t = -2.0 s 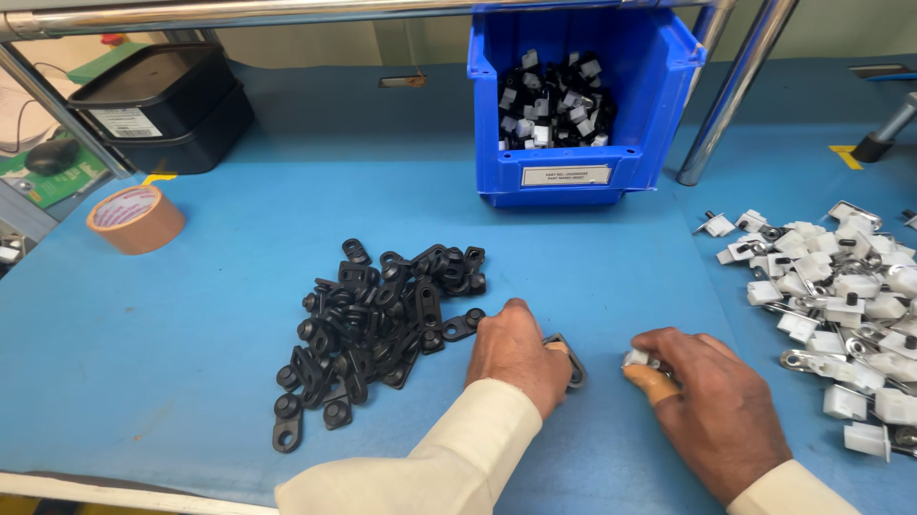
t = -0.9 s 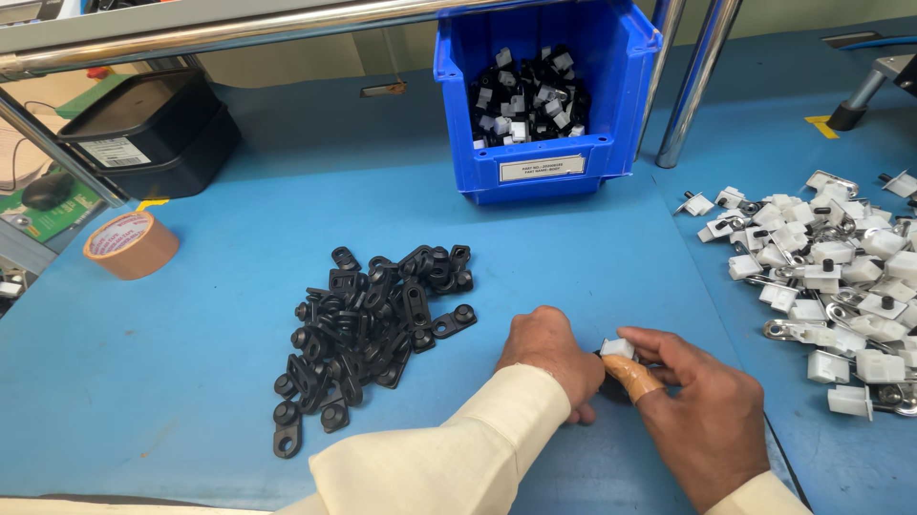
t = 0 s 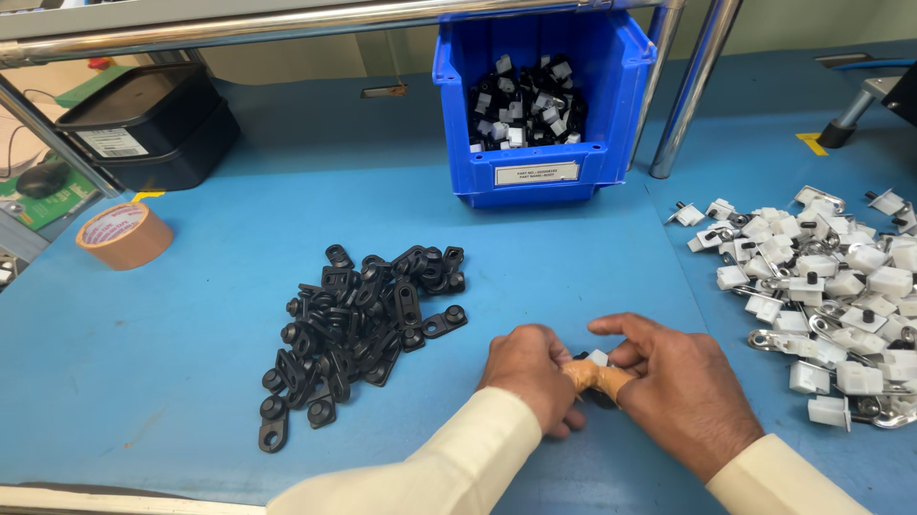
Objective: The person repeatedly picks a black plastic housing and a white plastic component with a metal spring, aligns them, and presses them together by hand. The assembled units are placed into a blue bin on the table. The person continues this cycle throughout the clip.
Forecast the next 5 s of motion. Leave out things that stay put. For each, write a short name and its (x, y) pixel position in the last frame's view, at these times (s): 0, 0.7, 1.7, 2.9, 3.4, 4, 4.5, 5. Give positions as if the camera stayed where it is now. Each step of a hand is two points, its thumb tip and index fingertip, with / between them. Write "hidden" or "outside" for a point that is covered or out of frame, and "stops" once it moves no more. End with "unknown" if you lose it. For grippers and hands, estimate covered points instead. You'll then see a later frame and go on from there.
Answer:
black plastic housing: (599, 389) (592, 385) (577, 372) (579, 370) (579, 367) (591, 352) (591, 335) (590, 333)
white plastic component with metal spring: (598, 359) (593, 353) (572, 353) (574, 358) (579, 367) (591, 350) (593, 335) (591, 328)
left hand: (564, 382)/(566, 373) (565, 365)/(577, 382) (581, 373)/(559, 348) (576, 389)/(570, 349) (581, 394)/(565, 352) (562, 359)/(564, 356) (563, 356)/(572, 351) (570, 372)/(575, 346)
right hand: (604, 381)/(596, 333) (602, 359)/(592, 342) (588, 331)/(588, 340) (609, 399)/(595, 381) (616, 385)/(601, 375) (636, 342)/(614, 355) (627, 346)/(606, 323) (631, 357)/(609, 338)

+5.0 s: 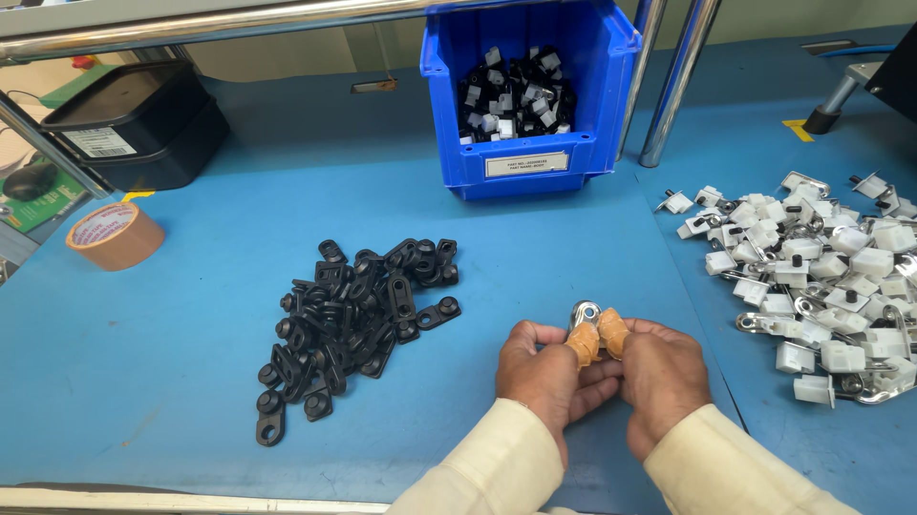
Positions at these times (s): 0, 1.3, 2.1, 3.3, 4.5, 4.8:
white plastic component with metal spring: (585, 318) (586, 337) (584, 342) (581, 326) (589, 330) (588, 335)
left hand: (565, 360)/(570, 336) (574, 364)/(568, 343) (578, 360)/(564, 348) (571, 348)/(567, 341) (600, 354)/(584, 340) (586, 358)/(576, 341)
right hand: (625, 345)/(603, 327) (621, 308)/(607, 328) (627, 324)/(609, 332) (645, 348)/(617, 329) (619, 319)/(607, 318) (615, 325)/(601, 319)

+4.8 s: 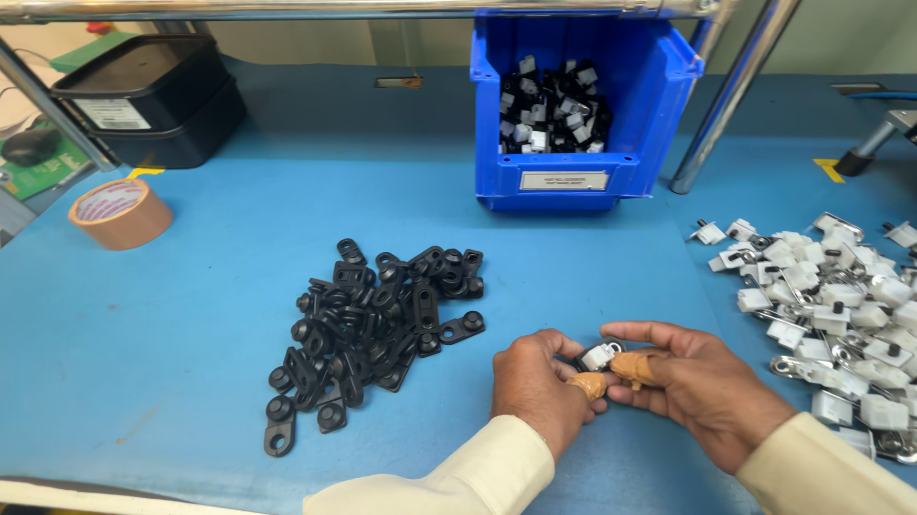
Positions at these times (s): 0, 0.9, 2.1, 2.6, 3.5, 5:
black plastic housing: (426, 303) hidden (550, 373) (544, 384) (601, 374) (577, 353)
white plastic component with metal spring: (728, 260) (728, 260) (704, 253) (648, 304) (611, 340) (589, 346)
left hand: (596, 381)/(586, 361) (453, 355)/(464, 324) (532, 366)/(539, 350) (520, 380)/(517, 365) (570, 369)/(558, 380) (558, 379)/(560, 379)
right hand: (626, 349)/(610, 341) (678, 351)/(667, 336) (709, 253)/(713, 234) (645, 316)/(656, 292) (604, 354)/(608, 332) (597, 359)/(581, 327)

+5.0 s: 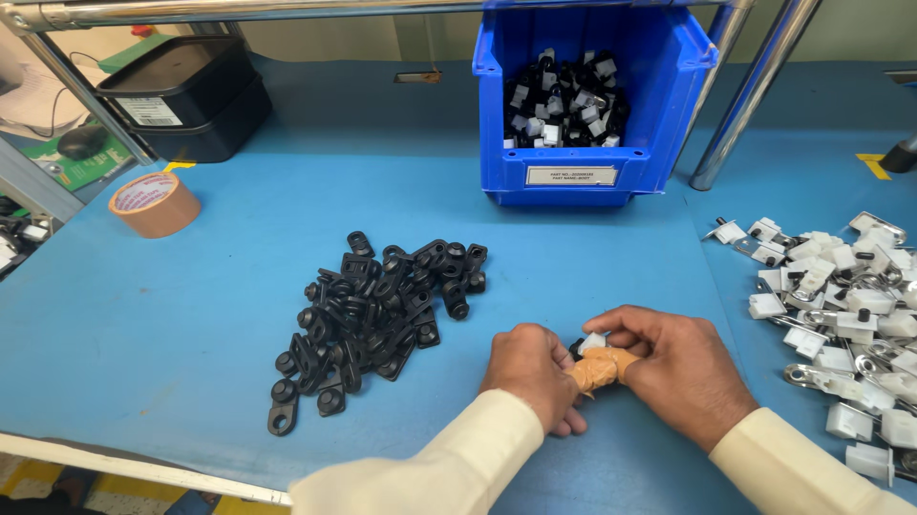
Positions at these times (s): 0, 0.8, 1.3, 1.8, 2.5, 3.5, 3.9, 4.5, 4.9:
black plastic housing: (582, 352) (582, 358) (581, 348) (576, 351) (595, 372) (591, 366) (589, 364) (589, 361) (592, 370)
white plastic component with metal spring: (593, 345) (591, 338) (588, 344) (585, 349) (587, 360) (589, 360) (588, 361) (585, 355) (593, 375)
left hand: (567, 377)/(569, 377) (554, 355)/(574, 366) (587, 377)/(581, 370) (580, 378)/(559, 333) (593, 389)/(596, 342) (581, 390)/(586, 348) (584, 387)/(592, 347) (574, 389)/(574, 342) (581, 381)/(581, 351)
right hand: (608, 359)/(594, 325) (596, 355)/(590, 322) (602, 347)/(601, 334) (611, 330)/(602, 348) (612, 356)/(611, 370) (632, 386)/(606, 365) (621, 390)/(605, 377) (633, 384)/(608, 370) (625, 375)/(610, 370)

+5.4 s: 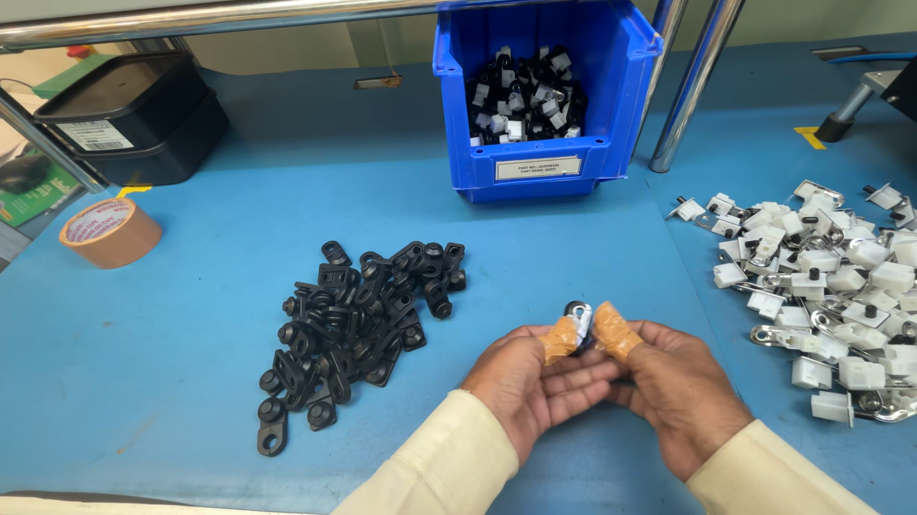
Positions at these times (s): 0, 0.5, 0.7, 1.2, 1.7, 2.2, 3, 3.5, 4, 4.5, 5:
black plastic housing: (577, 322) (580, 319) (581, 324) (584, 335) (588, 348) (594, 347) (594, 336) (595, 335) (598, 342) (566, 250) hidden
white plastic component with metal spring: (579, 320) (580, 317) (583, 324) (586, 335) (592, 350) (596, 348) (594, 337) (593, 335) (605, 339) (573, 245) hidden
white plastic component with metal spring: (688, 209) (688, 209) (688, 209) (688, 209) (688, 209) (688, 209) (688, 209) (688, 209) (688, 209) (697, 201) (703, 196)
left hand: (563, 331)/(577, 335) (571, 342)/(574, 334) (564, 365)/(575, 342) (581, 361)/(576, 351) (590, 372)/(584, 360) (597, 364)/(581, 362) (586, 361)/(580, 349) (571, 371)/(579, 350) (591, 379)/(571, 320) (555, 374)/(550, 370) (434, 319)/(437, 312)
right hand: (616, 324)/(601, 339) (630, 345)/(599, 332) (618, 333)/(601, 336) (611, 318)/(602, 335) (607, 323)/(598, 331) (627, 319)/(603, 327) (638, 341)/(621, 342) (627, 367)/(608, 342) (628, 325)/(611, 318) (604, 236)/(580, 222) (690, 202)/(718, 199)

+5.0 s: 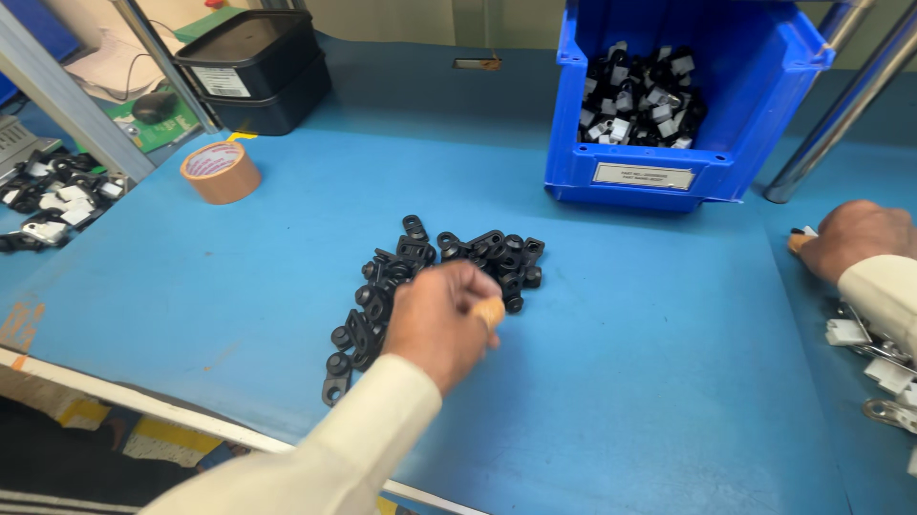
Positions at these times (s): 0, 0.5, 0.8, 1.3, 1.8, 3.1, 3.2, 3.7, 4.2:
black plastic housing: (533, 249) (559, 259) (574, 265) (597, 274) (597, 281) (650, 355) (646, 355) (652, 350) (660, 369)
white plastic component with metal spring: (805, 235) (775, 246) (778, 242) (700, 334) (703, 344) (665, 363) (663, 359) (664, 341) (654, 338)
left hand: (493, 308)/(496, 301) (529, 235)/(513, 228) (527, 252)/(515, 238) (593, 317)/(581, 303) (596, 280)/(596, 265) (639, 342)/(638, 348) (638, 341)/(638, 346) (641, 377)/(635, 377) (629, 351)/(640, 362)
right hand: (787, 239)/(822, 240) (780, 237)/(796, 229) (787, 248)/(798, 230) (692, 351)/(704, 317) (693, 357)/(718, 328) (681, 380)/(677, 344) (682, 378)/(667, 342) (679, 361)/(662, 328) (661, 342)/(646, 323)

